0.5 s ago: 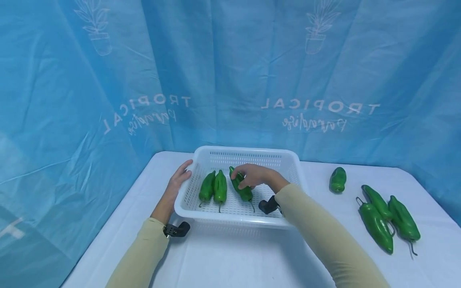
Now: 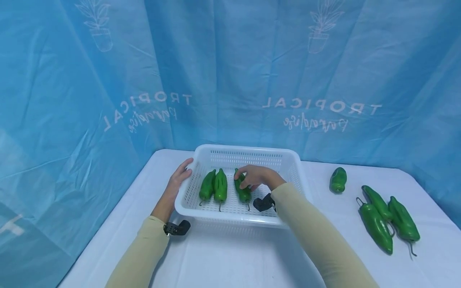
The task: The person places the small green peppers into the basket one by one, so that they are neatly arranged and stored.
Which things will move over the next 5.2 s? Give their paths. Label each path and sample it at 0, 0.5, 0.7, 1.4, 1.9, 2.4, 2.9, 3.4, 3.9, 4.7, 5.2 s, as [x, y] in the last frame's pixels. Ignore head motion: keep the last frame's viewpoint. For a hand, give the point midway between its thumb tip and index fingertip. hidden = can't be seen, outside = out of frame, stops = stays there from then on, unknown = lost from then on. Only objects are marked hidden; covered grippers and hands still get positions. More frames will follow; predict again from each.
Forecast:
long green pepper: [376, 227] [376, 227] [376, 227] [376, 227] [376, 227] [376, 227] [376, 227] [376, 227] [376, 227] [380, 225] [359, 218]
right hand: [238, 185] [237, 185] [234, 186] [233, 187] [233, 184] [256, 177] [296, 187] [347, 197] [372, 209] [375, 224] [348, 218]

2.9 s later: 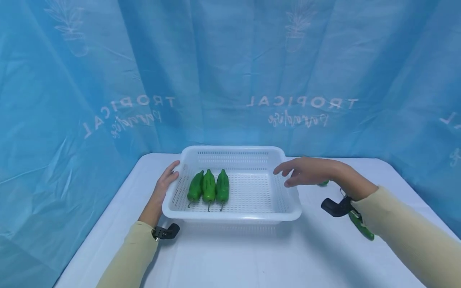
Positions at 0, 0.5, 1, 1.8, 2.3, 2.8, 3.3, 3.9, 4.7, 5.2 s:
long green pepper: [362, 226] [362, 226] [362, 226] [353, 212] [334, 208] [328, 200] [336, 206] [339, 206] [336, 207] [337, 197]
right hand: [280, 182] [329, 189] [352, 199] [356, 213] [332, 209] [330, 204] [329, 205] [331, 208] [331, 208] [331, 199]

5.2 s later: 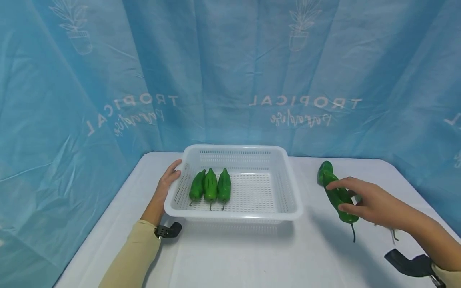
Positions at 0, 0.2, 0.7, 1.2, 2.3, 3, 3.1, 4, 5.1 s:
long green pepper: [340, 198] [340, 192] [327, 171] [307, 162] [262, 170] [250, 170] [249, 170] [242, 178] [243, 188]
right hand: [334, 200] [333, 195] [319, 178] [299, 168] [256, 174] [245, 171] [244, 171] [237, 178] [240, 186]

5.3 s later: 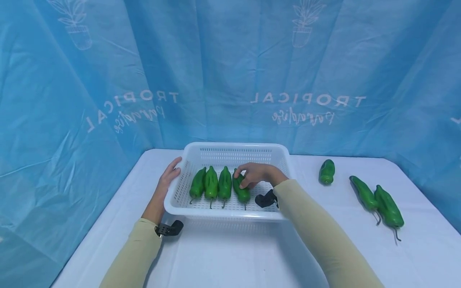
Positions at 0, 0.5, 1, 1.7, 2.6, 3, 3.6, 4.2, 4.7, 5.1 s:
right hand: [239, 185] [237, 184] [242, 168] [307, 183] [346, 182] [336, 168] [325, 168] [324, 172] [324, 170] [324, 175]

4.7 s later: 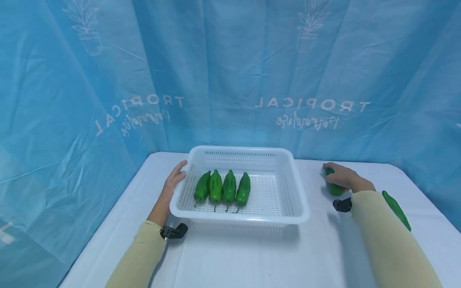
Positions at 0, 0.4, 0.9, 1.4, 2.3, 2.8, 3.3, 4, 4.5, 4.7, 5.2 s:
stemless green pepper: [333, 182] [334, 181] [332, 179] [337, 177] [333, 193] [319, 194] [289, 200] [270, 200] [265, 185] [261, 182] [260, 187]
right hand: [329, 174] [329, 179] [328, 176] [329, 175] [327, 194] [312, 197] [281, 206] [261, 205] [257, 186] [254, 183] [253, 187]

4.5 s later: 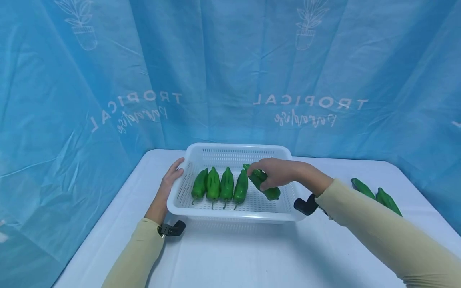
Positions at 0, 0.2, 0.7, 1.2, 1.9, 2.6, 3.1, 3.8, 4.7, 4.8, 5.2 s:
stemless green pepper: [263, 182] [259, 180] [258, 185] [254, 189] stops
right hand: [255, 184] [252, 181] [251, 184] [249, 186] [248, 187] [252, 181] [302, 189] [376, 202] [375, 195] [374, 195] [362, 195]

